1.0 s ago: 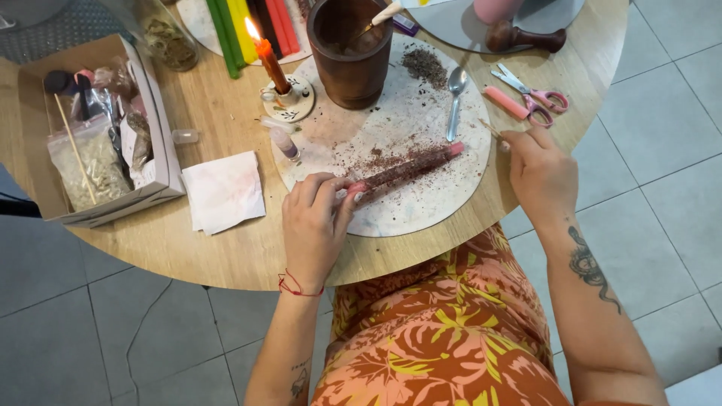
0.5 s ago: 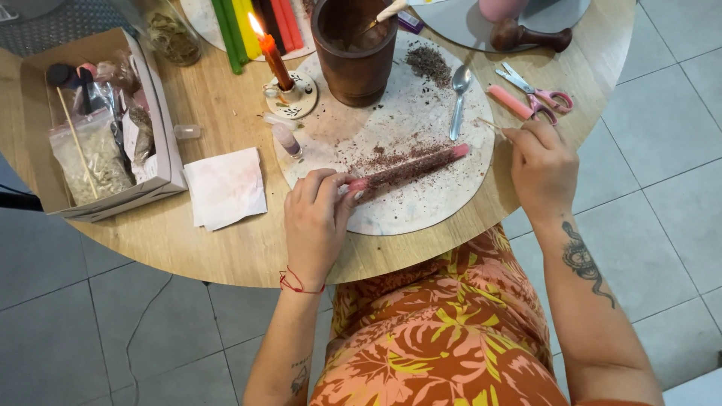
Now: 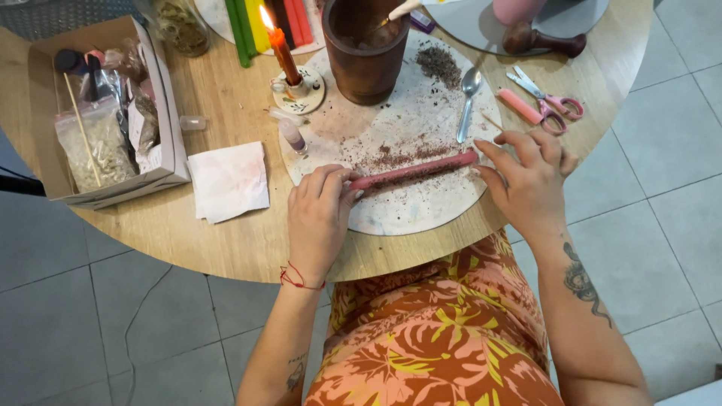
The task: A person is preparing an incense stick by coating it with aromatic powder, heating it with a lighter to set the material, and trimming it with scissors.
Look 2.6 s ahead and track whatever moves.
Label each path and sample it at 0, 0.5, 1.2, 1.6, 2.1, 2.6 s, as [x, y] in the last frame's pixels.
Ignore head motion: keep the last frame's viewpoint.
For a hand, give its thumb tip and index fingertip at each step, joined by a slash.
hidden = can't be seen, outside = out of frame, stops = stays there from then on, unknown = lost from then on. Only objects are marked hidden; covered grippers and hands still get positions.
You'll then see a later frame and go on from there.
small wooden toothpick: [493, 122] [493, 122] [415, 191] [420, 190] [409, 194] [405, 197]
left hand: [357, 189]/[351, 176] [354, 188]/[354, 180] [366, 195]/[362, 185] stops
right hand: [481, 164]/[481, 144] [520, 141]/[536, 125] [444, 207]/[430, 198] [447, 208]/[432, 198] [435, 217]/[424, 207] [427, 221]/[416, 207]

